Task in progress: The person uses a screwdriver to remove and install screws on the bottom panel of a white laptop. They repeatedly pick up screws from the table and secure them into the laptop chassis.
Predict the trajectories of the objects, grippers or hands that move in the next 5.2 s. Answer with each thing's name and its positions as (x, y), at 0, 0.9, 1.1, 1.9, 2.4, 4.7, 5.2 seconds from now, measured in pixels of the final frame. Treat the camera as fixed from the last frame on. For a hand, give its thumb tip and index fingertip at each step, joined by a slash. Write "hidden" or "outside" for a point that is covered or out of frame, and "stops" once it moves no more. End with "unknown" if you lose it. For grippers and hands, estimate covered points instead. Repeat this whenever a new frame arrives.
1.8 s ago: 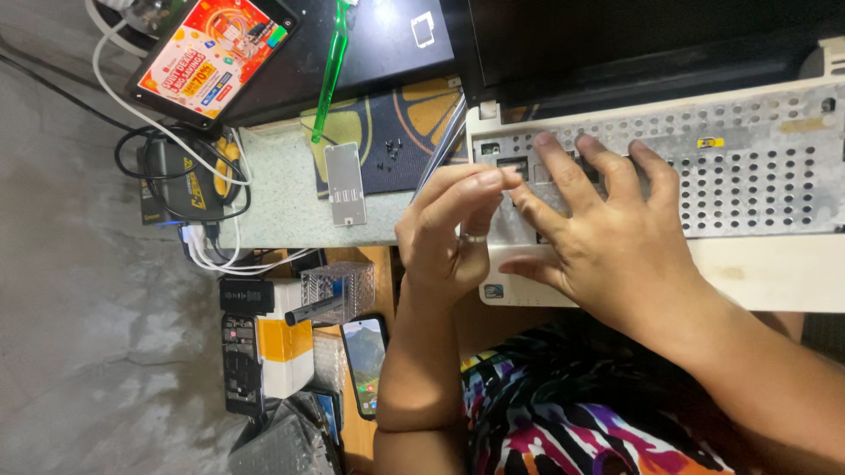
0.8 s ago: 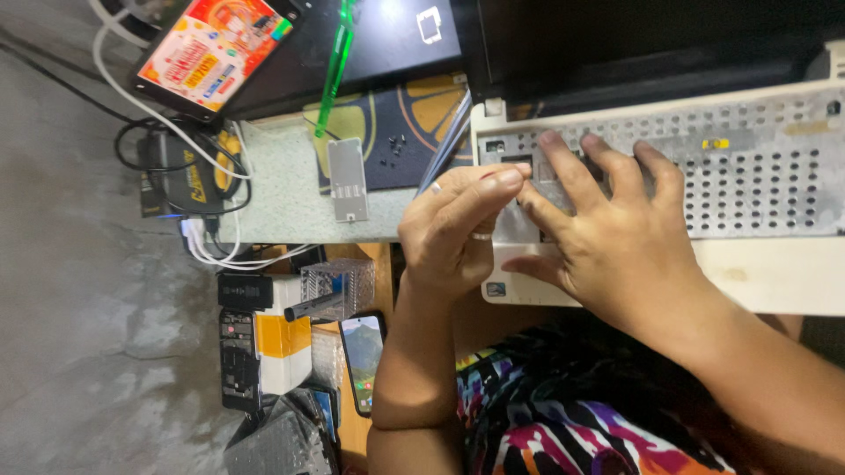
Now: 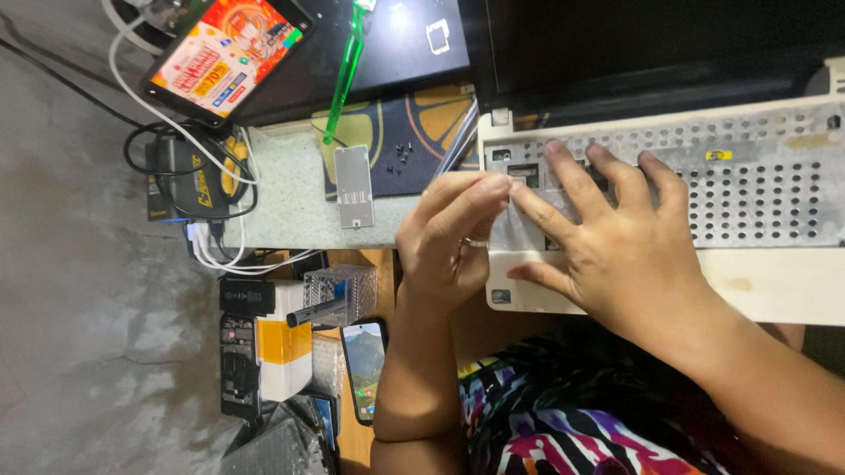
silver screwdriver with red cap: (496, 191) (501, 188) (482, 187) (309, 209) (322, 181) (321, 191) (322, 192)
tiny black screw: hidden hidden hidden (384, 173) (366, 173) hidden hidden
left hand: (499, 198)/(490, 175) (502, 189)/(497, 169) (507, 196)/(483, 178) (333, 207)/(240, 229) (344, 177)/(278, 176) (336, 184)/(270, 191) (336, 188)/(270, 192)

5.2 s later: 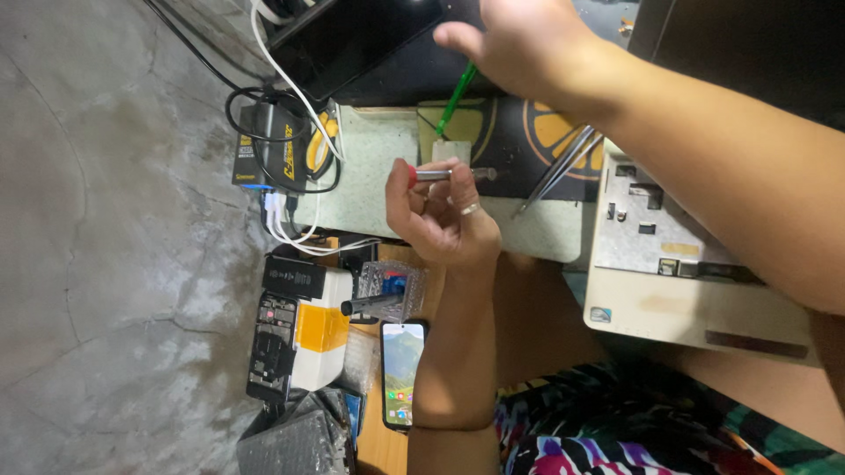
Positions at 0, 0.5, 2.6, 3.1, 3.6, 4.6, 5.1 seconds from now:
silver screwdriver with red cap: (446, 174) (452, 177) (457, 172) (444, 171) (629, 232) (674, 234) (708, 265)
left hand: (459, 173)/(395, 164) (464, 173)/(405, 164) (474, 167)/(413, 158) (469, 171)/(391, 164) (649, 238)/(544, 211) (711, 252)/(599, 198) (780, 281)/(691, 261)

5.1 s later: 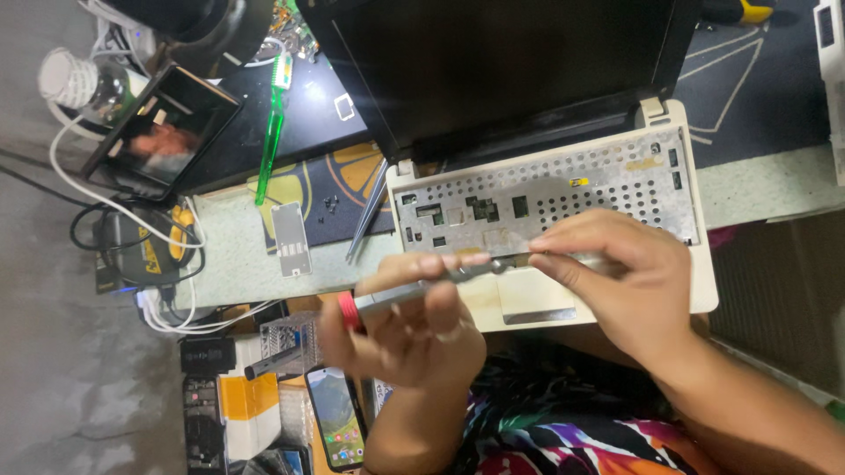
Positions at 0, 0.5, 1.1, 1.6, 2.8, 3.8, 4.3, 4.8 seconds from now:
silver screwdriver with red cap: (422, 285) (492, 298) (524, 290) (555, 279) (679, 246) (685, 251) (684, 254) (704, 245)
left hand: (444, 292)/(335, 310) (531, 288)/(454, 313) (556, 268)/(509, 310) (585, 267)/(565, 267) (688, 260)/(706, 226) (681, 269)/(722, 234) (678, 268)/(724, 243) (690, 262)/(746, 239)
right hand: (540, 263)/(540, 243) (546, 251)/(549, 234) (568, 249)/(575, 234) (601, 244)/(613, 221) (674, 274)/(673, 219) stops

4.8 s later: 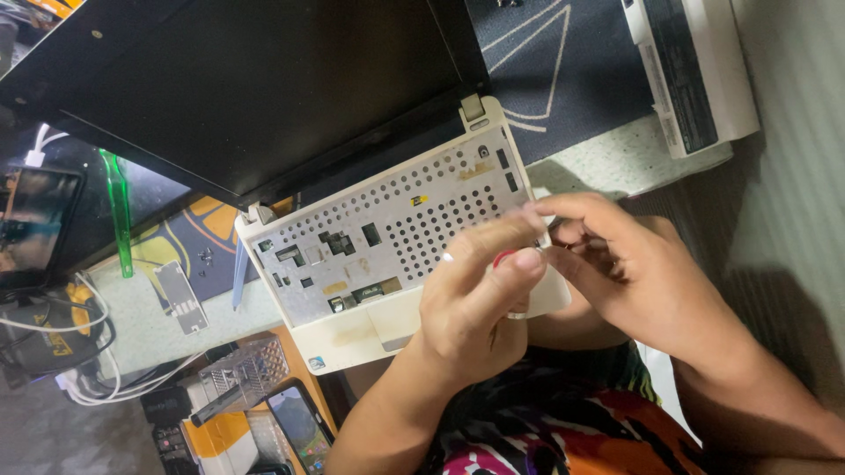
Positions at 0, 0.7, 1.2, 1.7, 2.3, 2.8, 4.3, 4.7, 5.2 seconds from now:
silver screwdriver with red cap: (520, 255) (521, 256) (506, 263) (505, 264) (506, 260) (475, 266) (485, 269) (480, 272) (494, 260)
left hand: (525, 268)/(538, 251) (534, 265)/(526, 252) (510, 270)/(506, 262) (513, 267)/(507, 257) (518, 259)/(497, 254) (493, 271)/(430, 270) (518, 267)/(445, 279) (513, 267)/(440, 284) (524, 258)/(467, 256)
right hand: (552, 263)/(532, 204) (550, 259)/(531, 222) (550, 262)/(533, 223) (548, 258)/(530, 223) (547, 257)/(532, 223) (544, 254)/(529, 225) (543, 248)/(535, 235) (545, 255)/(529, 230) (545, 265)/(525, 227)

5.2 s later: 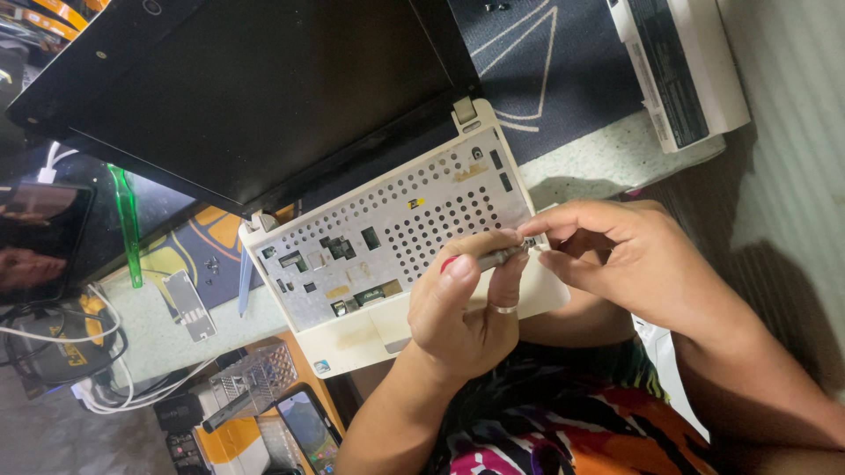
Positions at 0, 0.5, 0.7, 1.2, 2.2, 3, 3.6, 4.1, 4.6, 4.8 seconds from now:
silver screwdriver with red cap: (488, 259) (501, 256) (506, 259) (527, 265) (510, 258) (513, 260) (501, 267) (506, 268) (510, 264) (508, 261)
left hand: (520, 256)/(459, 255) (530, 256)/(487, 250) (533, 258)/(510, 257) (537, 274)/(539, 275) (534, 253)/(521, 253) (518, 261)/(523, 255) (520, 259)/(507, 258) (516, 263)/(510, 265) (531, 265)/(523, 264) (535, 259)/(511, 255)

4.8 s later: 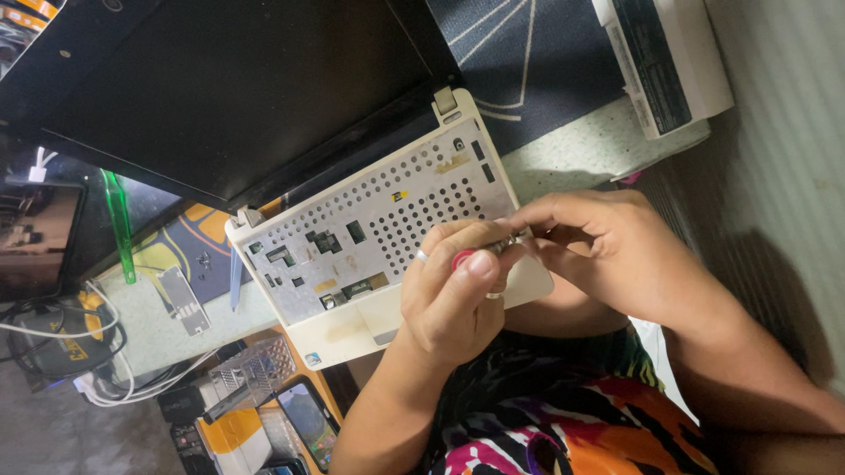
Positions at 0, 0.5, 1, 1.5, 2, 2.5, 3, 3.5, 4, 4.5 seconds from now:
silver screwdriver with red cap: (488, 249) (488, 259) (427, 261) (396, 244) (394, 247) (383, 252) (350, 272) (411, 375) (395, 382) (356, 367)
white laptop: (359, 198) (359, 198) (359, 198) (333, 199) (338, 199) (338, 201) (352, 207) (361, 265) (408, 288) (409, 291)
tiny black screw: hidden hidden hidden (484, 279) (479, 282) (477, 289) (448, 305) (460, 388) outside (416, 444)
left hand: (518, 246)/(488, 244) (499, 257)/(491, 253) (459, 264)/(366, 264) (415, 256)/(330, 206) (414, 258)/(337, 204) (402, 264)/(316, 210) (363, 279)/(277, 232) (415, 400)/(365, 289) (383, 406)/(357, 319) (339, 415)/(319, 321)
right hand: (535, 251)/(505, 216) (534, 251)/(510, 217) (529, 260)/(529, 193) (522, 315)/(538, 214) (522, 314)/(539, 223) (527, 318)/(547, 247) (540, 308)/(547, 245) (559, 301)/(567, 237) (551, 314)/(565, 229) (559, 304)/(573, 227)

